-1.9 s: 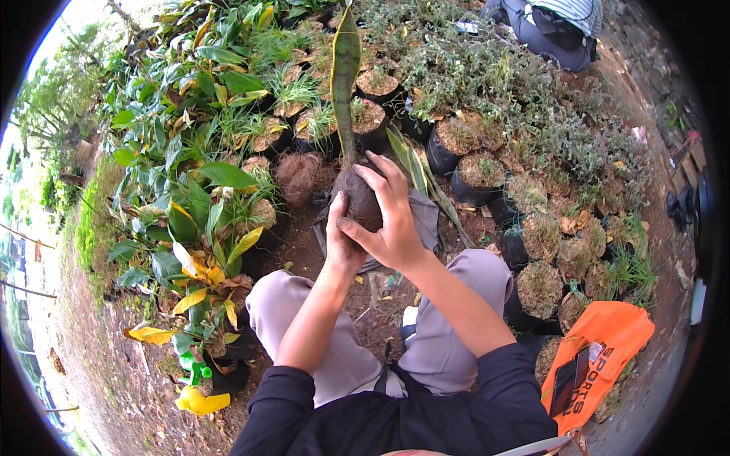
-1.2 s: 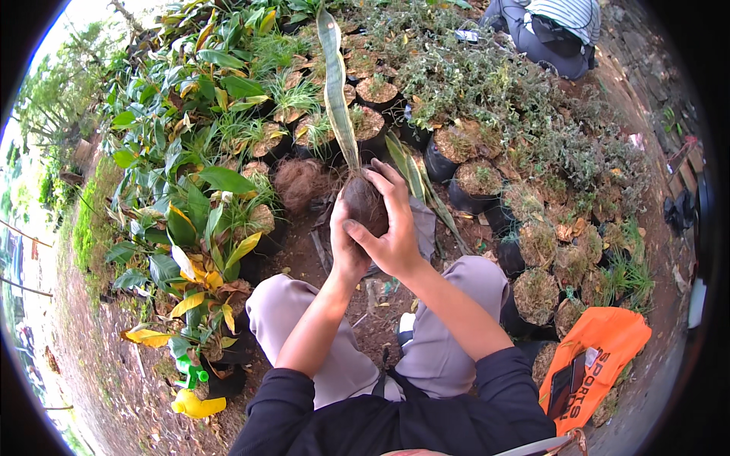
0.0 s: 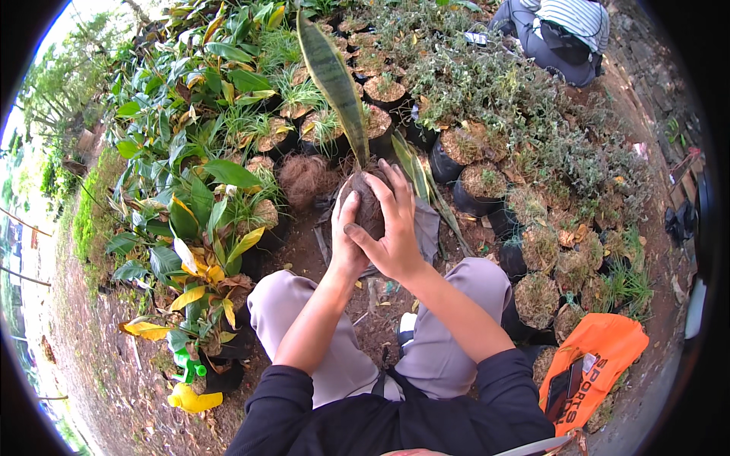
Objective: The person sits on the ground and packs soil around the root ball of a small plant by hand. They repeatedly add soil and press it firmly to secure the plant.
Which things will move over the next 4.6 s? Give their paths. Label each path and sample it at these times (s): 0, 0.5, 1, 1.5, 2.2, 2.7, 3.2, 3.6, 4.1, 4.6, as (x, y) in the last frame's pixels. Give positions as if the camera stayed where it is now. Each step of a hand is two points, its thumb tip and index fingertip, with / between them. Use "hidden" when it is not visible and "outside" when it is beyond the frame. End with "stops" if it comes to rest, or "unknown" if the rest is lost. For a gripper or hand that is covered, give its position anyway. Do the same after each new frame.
snake plant with soil root ball: (363, 203) (371, 192) (360, 204) (369, 208) (365, 210) (380, 193) (363, 210) (368, 213) (370, 204) (369, 201)
left hand: (333, 197)/(359, 181) (317, 191)/(341, 170) (342, 196)/(364, 181) (336, 195)/(369, 183) (343, 191)/(374, 183) (321, 186)/(331, 171) (344, 191)/(364, 181) (361, 195)/(369, 183) (338, 190)/(357, 170) (360, 191)/(365, 177)
right hand: (346, 231)/(369, 174) (352, 219)/(385, 163) (347, 234)/(362, 177) (351, 230)/(365, 178) (347, 238)/(367, 180) (364, 207)/(389, 165) (353, 230)/(371, 174) (366, 216)/(374, 176) (358, 225)/(385, 166) (361, 219)/(376, 170)

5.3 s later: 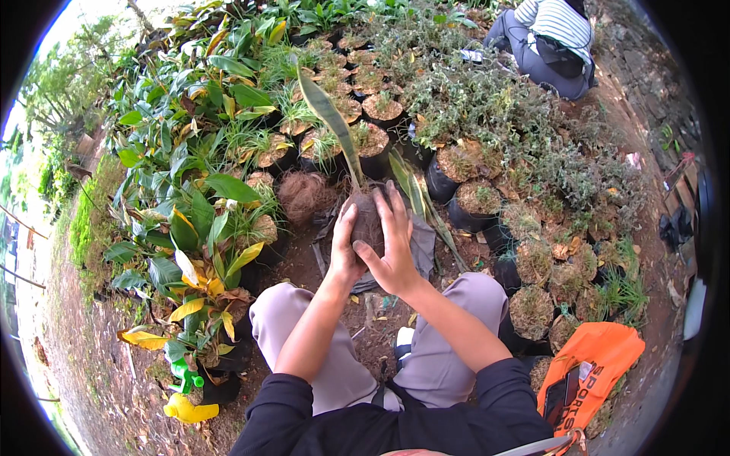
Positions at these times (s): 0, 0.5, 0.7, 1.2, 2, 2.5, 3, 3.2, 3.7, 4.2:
snake plant with soil root ball: (364, 220) (370, 214) (377, 215) (386, 212) (379, 185) (367, 210) (350, 212) (349, 218) (339, 394) (371, 409)
left hand: (342, 207)/(368, 194) (359, 208)/(373, 195) (369, 207)/(378, 194) (381, 206)/(387, 190) (372, 177)/(382, 170) (353, 196)/(371, 195) (335, 197)/(353, 192) (320, 198)/(352, 189) (293, 346)/(354, 318) (334, 359)/(382, 331)
right hand: (351, 249)/(379, 192) (359, 234)/(379, 186) (374, 222)/(387, 181) (392, 210)/(396, 178) (397, 161)/(394, 147) (385, 173)/(377, 166) (368, 173)/(359, 163) (354, 206)/(363, 173) (317, 435)/(348, 359) (358, 447)/(376, 383)

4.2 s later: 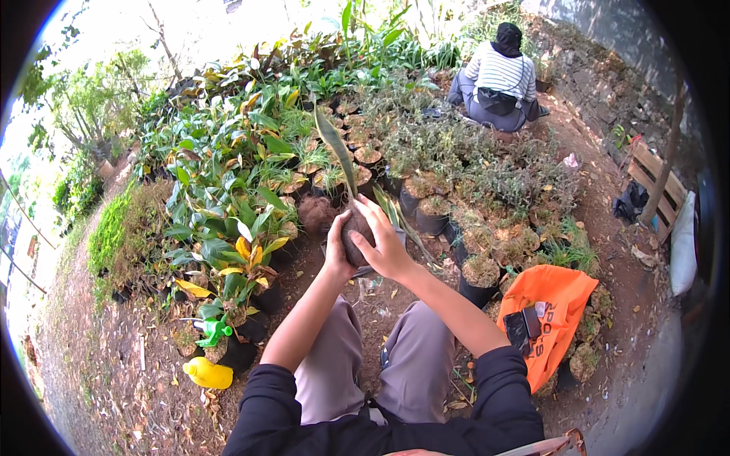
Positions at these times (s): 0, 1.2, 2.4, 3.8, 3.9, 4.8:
snake plant with soil root ball: (358, 235) (339, 272) (360, 304) (356, 313) (353, 313) (352, 318)
left hand: (344, 210)/(361, 208) (318, 246)/(337, 239) (331, 287)/(360, 275) (343, 300)/(361, 291) (343, 300)/(360, 292) (324, 305)/(355, 291)
right hand: (353, 232)/(357, 200) (332, 262)/(331, 237) (348, 324)/(368, 280) (345, 337)/(371, 290) (346, 336)/(371, 289) (340, 343)/(375, 299)

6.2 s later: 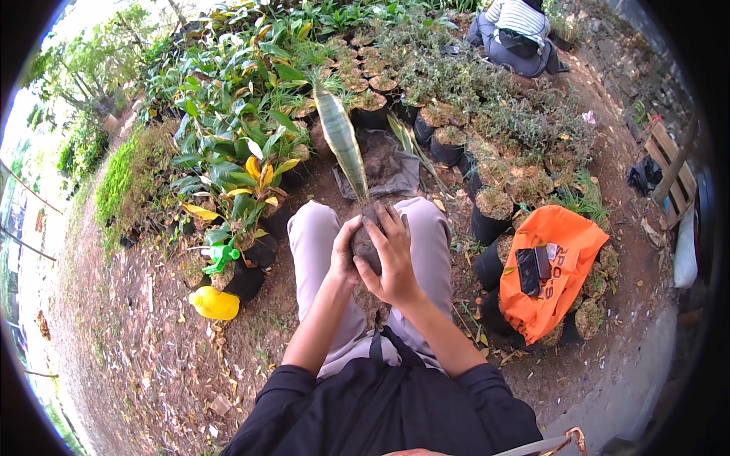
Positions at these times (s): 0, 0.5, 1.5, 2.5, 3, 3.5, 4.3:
snake plant with soil root ball: (370, 236) (385, 222) (362, 230) (359, 243) (377, 224) (369, 237) (381, 225)
left hand: (353, 217)/(373, 211) (344, 213)/(352, 192) (337, 222)/(347, 206) (343, 226)/(359, 218) (334, 216)/(342, 199) (353, 217)/(371, 206) (333, 207)/(349, 194)
right hand: (355, 261)/(367, 220) (372, 248)/(400, 203) (356, 250)/(379, 204) (342, 257)/(358, 210) (366, 231)/(386, 198) (352, 257)/(373, 211) (372, 229)/(391, 194)

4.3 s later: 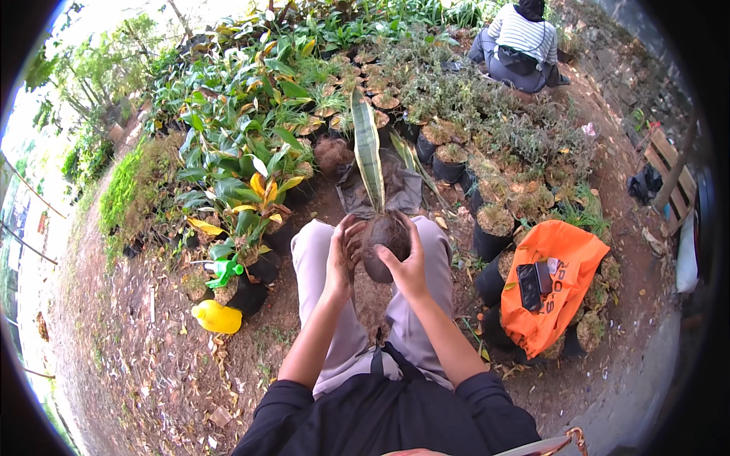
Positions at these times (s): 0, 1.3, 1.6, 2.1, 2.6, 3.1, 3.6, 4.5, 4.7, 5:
snake plant with soil root ball: (384, 244) (369, 248) (360, 254) (352, 261) (349, 225) (337, 168) (339, 194) (334, 199) stops
left hand: (338, 226)/(353, 213) (325, 234)/(347, 222) (335, 232)/(360, 223) (333, 237)/(348, 232) (345, 213)/(349, 205) (330, 157)/(335, 156) (335, 185)/(337, 186) (328, 189)/(332, 191) stops
right hand: (375, 248)/(394, 214) (356, 265)/(381, 225) (348, 270)/(379, 222) (341, 280)/(362, 232) (344, 240)/(361, 198) (386, 192)/(392, 186) (372, 222)/(372, 221) (370, 224)/(370, 224) (366, 228)/(365, 229) (359, 221)/(359, 215)

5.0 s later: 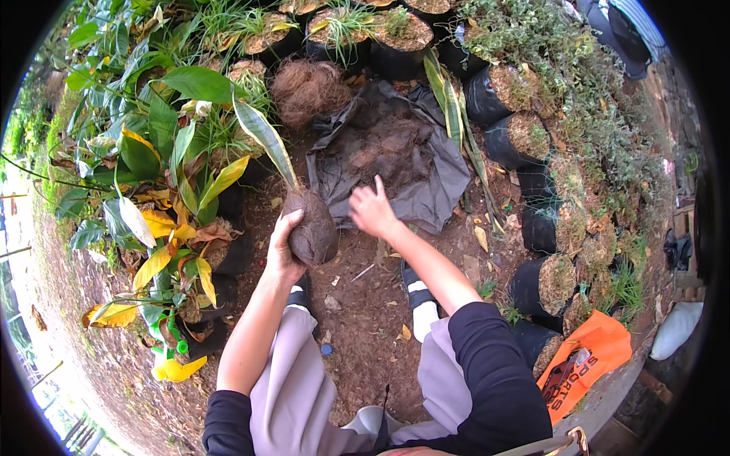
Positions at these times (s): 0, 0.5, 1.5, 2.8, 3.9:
snake plant with soil root ball: (309, 226) (305, 226) (322, 408) outside outside
handful of brown soil: hidden (403, 169) outside outside hidden
left hand: (297, 212)/(304, 198) (292, 213)/(301, 201) (208, 424)/(298, 345) outside outside
right hand: (354, 212)/(354, 198) (393, 185)/(390, 171) outside/(564, 423) outside outside

